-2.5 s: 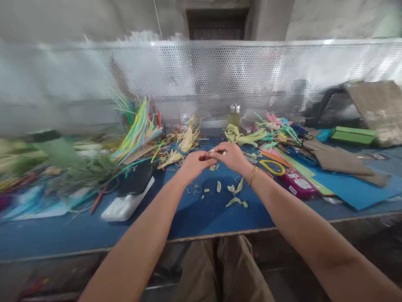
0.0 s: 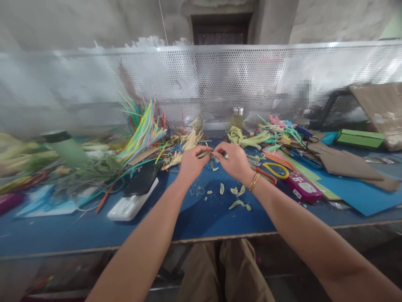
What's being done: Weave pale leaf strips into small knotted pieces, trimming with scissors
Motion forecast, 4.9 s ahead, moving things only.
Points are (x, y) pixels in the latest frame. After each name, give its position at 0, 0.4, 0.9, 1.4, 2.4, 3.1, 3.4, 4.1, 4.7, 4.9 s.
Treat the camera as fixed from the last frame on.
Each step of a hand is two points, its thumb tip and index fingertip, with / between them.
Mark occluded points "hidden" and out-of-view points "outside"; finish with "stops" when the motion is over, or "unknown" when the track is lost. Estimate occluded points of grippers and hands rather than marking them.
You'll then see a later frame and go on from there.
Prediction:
knotted pale green leaf strip piece: (212, 155) (209, 155) (211, 151) (213, 153) (212, 157) (216, 156) (216, 158) (217, 149) (214, 162) (216, 162)
left hand: (211, 155)/(213, 152) (207, 154)/(210, 152) (211, 155)/(214, 146) (215, 154)/(214, 153) (213, 158)/(212, 152) (218, 156)/(214, 157) (216, 158)/(212, 158) (212, 160)/(214, 149) (221, 162)/(218, 162) (221, 163)/(217, 164)
right hand: (215, 154)/(215, 157) (213, 155)/(214, 159) (216, 156)/(215, 148) (219, 152)/(216, 152) (218, 152)/(218, 155) (214, 150)/(218, 153) (216, 147)/(221, 152) (222, 144)/(225, 146) (213, 157)/(211, 154) (214, 154)/(216, 155)

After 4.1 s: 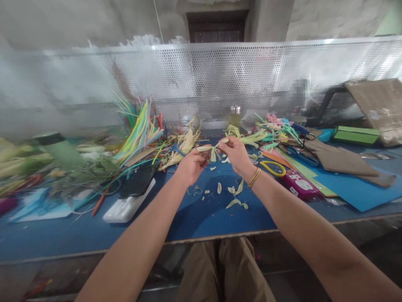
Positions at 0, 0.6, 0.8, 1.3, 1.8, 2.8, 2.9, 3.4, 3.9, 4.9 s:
knotted pale green leaf strip piece: (214, 148) (210, 161) (212, 162) (214, 166) (214, 165) (207, 164) (207, 164) (209, 159) stops
left hand: (208, 160)/(210, 148) (217, 162)/(215, 162) (218, 162)/(214, 163) (218, 165)/(214, 166) (218, 165)/(213, 166) (211, 165)/(206, 165) (211, 166)/(206, 165) (213, 160)/(211, 159) (212, 158)/(210, 157) (210, 159)/(208, 156)
right hand: (218, 144)/(222, 145) (209, 156)/(208, 153) (210, 154)/(212, 155) (211, 150)/(217, 152) (212, 149)/(215, 151) (215, 163)/(214, 163) (215, 163)/(215, 164) (217, 154)/(218, 148) (214, 163)/(215, 164) (214, 161)/(217, 164)

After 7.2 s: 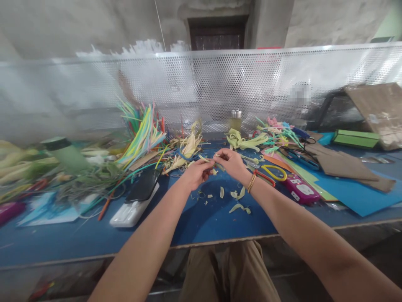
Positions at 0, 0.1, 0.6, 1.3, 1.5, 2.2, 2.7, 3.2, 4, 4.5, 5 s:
knotted pale green leaf strip piece: (212, 163) (212, 164) (213, 165) (209, 158) (209, 159) (211, 159) (210, 157) (211, 158) (208, 155) (212, 157) (218, 165)
left hand: (216, 163)/(213, 164) (217, 164)/(213, 164) (215, 168)/(214, 168) (212, 162)/(211, 160) (214, 162)/(212, 163) (213, 163)/(210, 160) (214, 161)/(210, 160) (212, 159)/(210, 158) (212, 159)/(208, 156) (216, 162)/(214, 159) (222, 170)/(220, 167)
right hand: (213, 159)/(216, 160) (213, 159)/(216, 159) (215, 157)/(218, 157) (215, 159)/(216, 164) (215, 161)/(216, 164) (219, 152)/(219, 154) (214, 161)/(217, 163) (213, 162)/(216, 167) (216, 154)/(218, 162) (219, 156)/(214, 156) (215, 162)/(217, 164)

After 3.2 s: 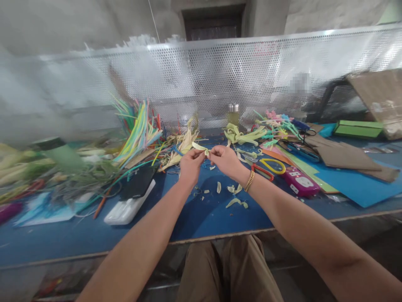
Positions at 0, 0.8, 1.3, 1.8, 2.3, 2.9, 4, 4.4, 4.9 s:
knotted pale green leaf strip piece: (207, 152) (203, 150) (208, 151) (214, 159) (213, 157) (214, 159) stops
left hand: (208, 153)/(206, 153) (208, 153)/(204, 150) (212, 156)/(210, 154) (218, 164)/(216, 161) (216, 157)/(212, 157) (215, 160)/(212, 159) (217, 161)/(212, 161) (216, 163)/(210, 162) (217, 167)/(211, 165)
right hand: (208, 156)/(212, 161) (211, 148)/(214, 157) (215, 150)/(210, 150) (210, 156)/(213, 158) (210, 150)/(214, 153) (209, 151)/(212, 154) (210, 154)/(211, 155) (209, 154)/(212, 157) (208, 155)/(211, 159)

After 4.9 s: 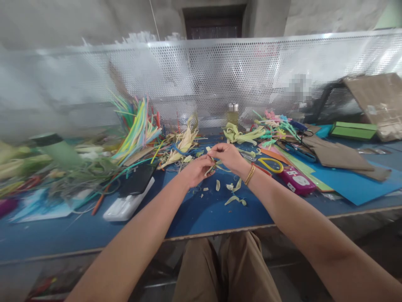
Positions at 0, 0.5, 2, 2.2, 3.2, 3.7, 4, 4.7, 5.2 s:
knotted pale green leaf strip piece: (212, 159) (208, 152) (208, 150) (208, 151) (211, 150) stops
left hand: (216, 165)/(210, 163) (209, 151)/(205, 154) (212, 155)/(209, 153) (211, 154)/(208, 152) (216, 158)/(213, 157) (211, 154)/(210, 154) (210, 153)/(207, 156) (214, 158)/(211, 157) (214, 157)/(211, 157)
right hand: (208, 154)/(210, 157) (219, 147)/(216, 146) (211, 151)/(214, 151) (212, 152)/(213, 150) (210, 148)/(216, 153) (213, 148)/(221, 154) (209, 153)/(218, 158) (209, 152)/(215, 156) (209, 149)/(219, 156)

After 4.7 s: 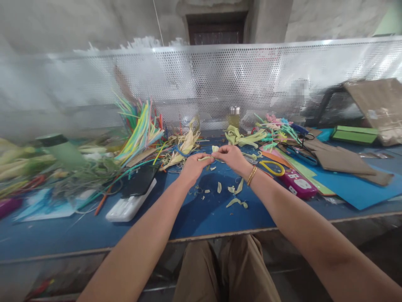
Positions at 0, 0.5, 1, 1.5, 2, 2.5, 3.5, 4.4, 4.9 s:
knotted pale green leaf strip piece: (212, 154) (214, 154) (213, 155) (211, 155) (212, 155) (213, 156) (203, 157) stops
left hand: (216, 160)/(213, 159) (216, 159)/(213, 159) (215, 160)/(212, 159) (208, 150)/(204, 156) (215, 160)/(212, 160) (215, 159)/(213, 160) (204, 154)/(198, 157) stops
right hand: (212, 154)/(217, 158) (211, 151)/(221, 158) (212, 153)/(220, 159) (211, 156)/(219, 159) (211, 155)/(218, 159) (211, 153)/(218, 157) (205, 165)/(206, 166) (206, 164)/(210, 165) (208, 164)/(210, 165)

